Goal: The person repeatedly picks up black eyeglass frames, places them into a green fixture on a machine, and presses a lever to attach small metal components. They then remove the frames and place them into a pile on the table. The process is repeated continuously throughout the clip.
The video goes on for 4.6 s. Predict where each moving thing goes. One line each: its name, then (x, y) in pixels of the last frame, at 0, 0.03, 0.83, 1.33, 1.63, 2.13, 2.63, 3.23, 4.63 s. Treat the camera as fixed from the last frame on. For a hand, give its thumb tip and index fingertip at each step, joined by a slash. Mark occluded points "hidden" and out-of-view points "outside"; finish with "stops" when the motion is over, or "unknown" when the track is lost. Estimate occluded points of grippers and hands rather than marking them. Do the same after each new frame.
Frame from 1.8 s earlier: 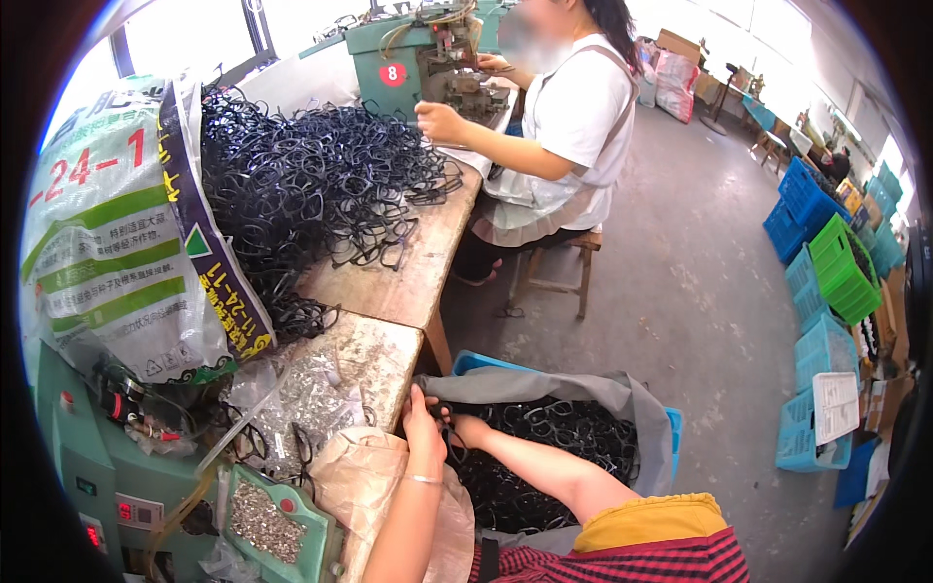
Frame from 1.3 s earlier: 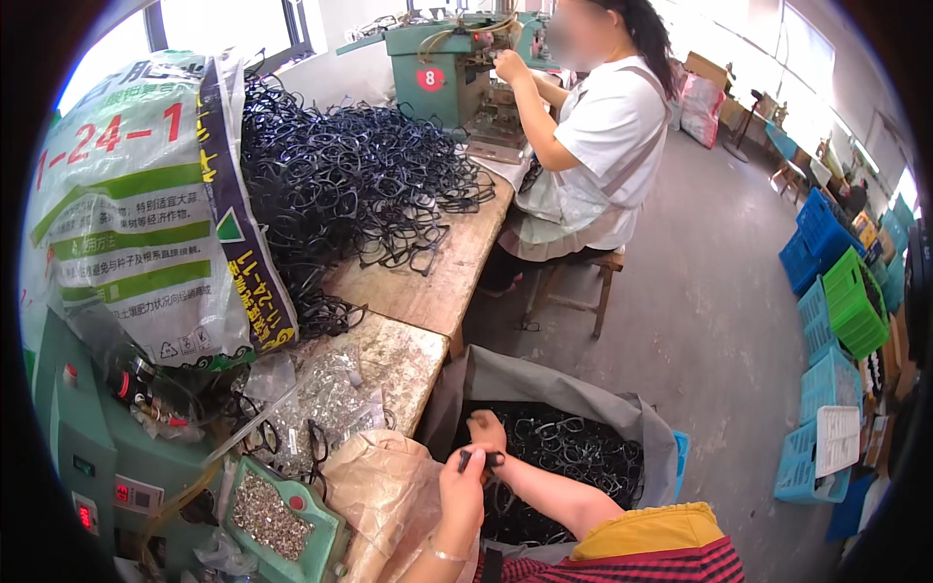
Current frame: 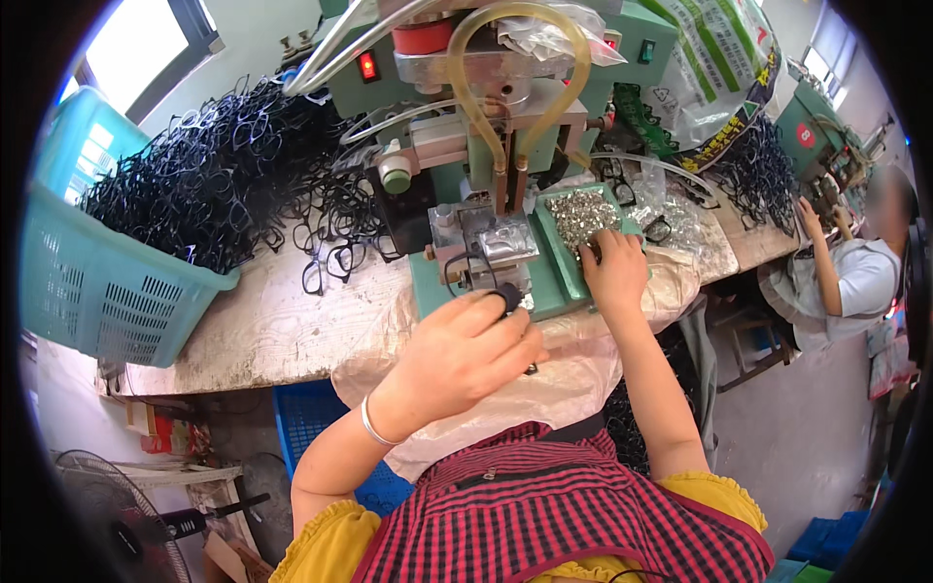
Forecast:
black eyeglass frame: (488, 309) (489, 308) (503, 312) (472, 397) stops
black eyeglass frame: hidden hidden hidden hidden hidden (309, 250) (329, 270) (509, 313) (519, 364)
left hand: (535, 355)/(532, 333) (539, 354)/(537, 330) (566, 347)/(570, 310) (425, 514)/(432, 403) (281, 420)/(269, 324) (320, 254)/(288, 257) (300, 254)/(322, 248) (528, 311)/(536, 291) (296, 307)/(289, 281)
right hand: (588, 248)/(600, 243) (588, 245)/(597, 242) (604, 219)/(606, 214) (617, 226)/(617, 224) (613, 240)/(616, 238) (574, 229)/(570, 219) (511, 224)/(523, 193) (628, 229)/(634, 210) (608, 266)/(610, 256)

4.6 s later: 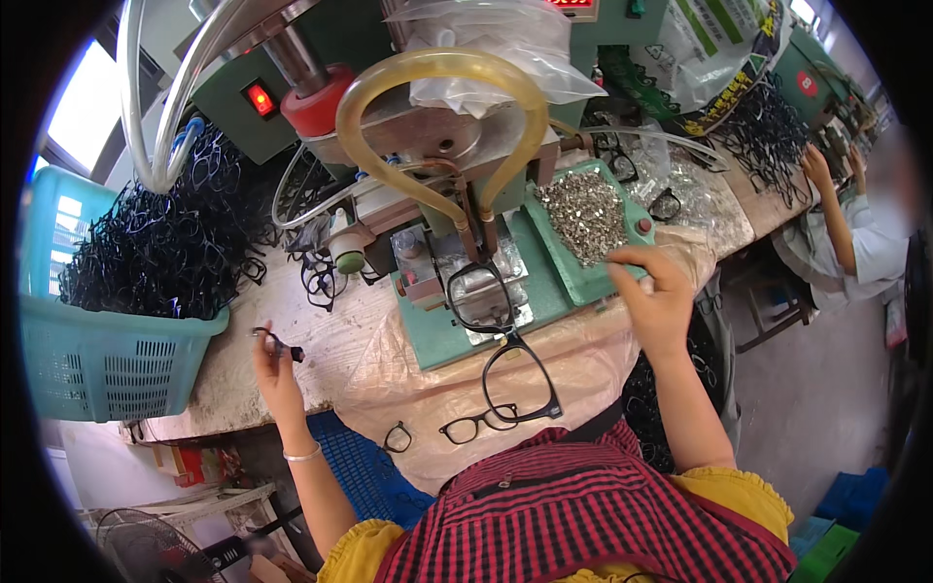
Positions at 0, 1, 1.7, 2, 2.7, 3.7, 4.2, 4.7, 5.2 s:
black eyeglass frame: hidden (289, 281) (270, 349) (310, 322) (306, 283) (504, 335) (504, 335) (504, 335) hidden
black eyeglass frame: hidden hidden hidden hidden hidden hidden hidden (315, 268) (266, 280)
left hand: (287, 347)/(274, 322) (297, 298)/(300, 272) (282, 319)/(282, 292) (305, 316)/(312, 303) (328, 300)/(331, 284) (348, 378)/(335, 362) (351, 245)/(337, 241) (333, 267)/(317, 278) (272, 304)/(284, 263)
right hand: (613, 270)/(615, 258) (517, 222)/(514, 197) (489, 249)/(501, 207) (503, 246)/(503, 213) (499, 274)/(506, 201) (592, 229)/(593, 219) (596, 219)/(593, 208) (539, 247)/(538, 213) (490, 256)/(508, 186)

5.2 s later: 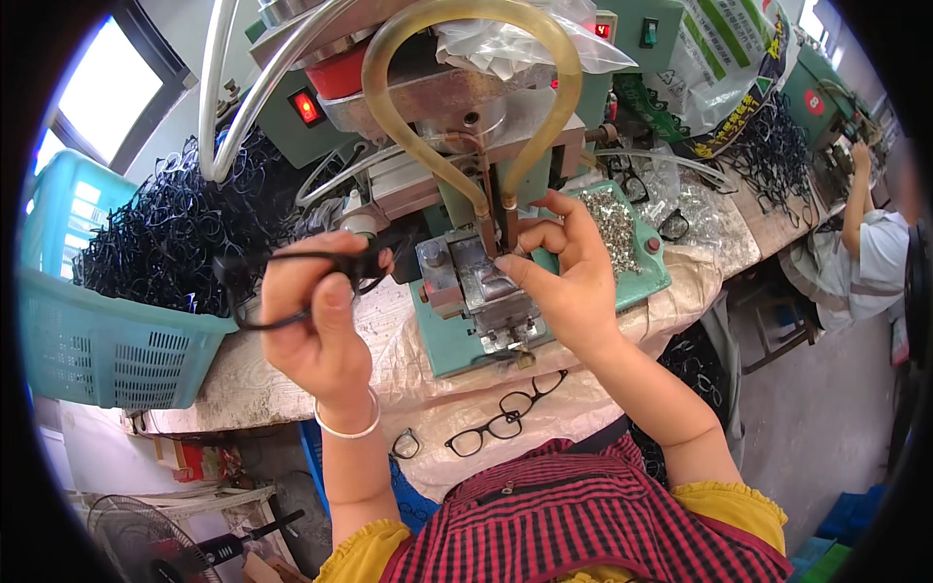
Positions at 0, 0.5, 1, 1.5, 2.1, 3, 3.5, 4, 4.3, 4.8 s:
black eyeglass frame: (306, 277) (512, 346) (483, 423) stops
black eyeglass frame: hidden hidden hidden hidden (316, 326) (525, 339) (513, 354) stops
black eyeglass frame: hidden hidden hidden hidden hidden (321, 341) (321, 341) (332, 331) (312, 307) (373, 329)
left hand: (313, 298)/(323, 263) (534, 362)/(534, 339) (407, 315)/(356, 292) (300, 285)/(287, 273) (321, 323)/(325, 316) (510, 361)/(534, 344) (362, 389)/(351, 376) (332, 320)/(331, 315) (287, 290)/(296, 272) (324, 316)/(352, 317)
right hand: (509, 268)/(527, 204) (595, 245)/(600, 232) (552, 241)/(552, 236) (660, 265)/(659, 254) (525, 253)/(542, 220) (607, 251)/(610, 238) (647, 234)/(642, 228) (639, 245)/(636, 233) (641, 282)/(641, 270) (519, 254)/(532, 217)

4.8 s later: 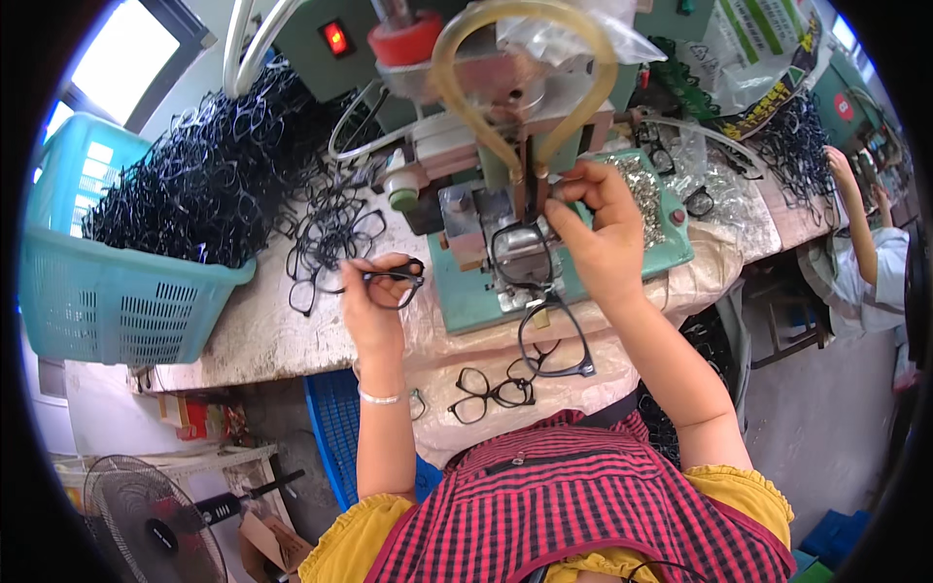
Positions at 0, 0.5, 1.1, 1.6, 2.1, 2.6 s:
black eyeglass frame: (388, 278) (470, 355) (556, 295) (544, 298) stops
black eyeglass frame: (356, 229) (356, 229) (356, 229) (356, 229) (368, 267) (325, 252)
left hand: (338, 263)/(367, 266) (445, 275)/(478, 288) (558, 266)/(582, 282) (356, 251)/(358, 239) (372, 262)/(369, 252) (312, 244)/(320, 237)
right hand: (547, 208)/(562, 171) (594, 230)/(594, 189) (613, 215)/(616, 208) (638, 209)/(640, 200) (677, 258)/(679, 247) (548, 206)/(561, 180)

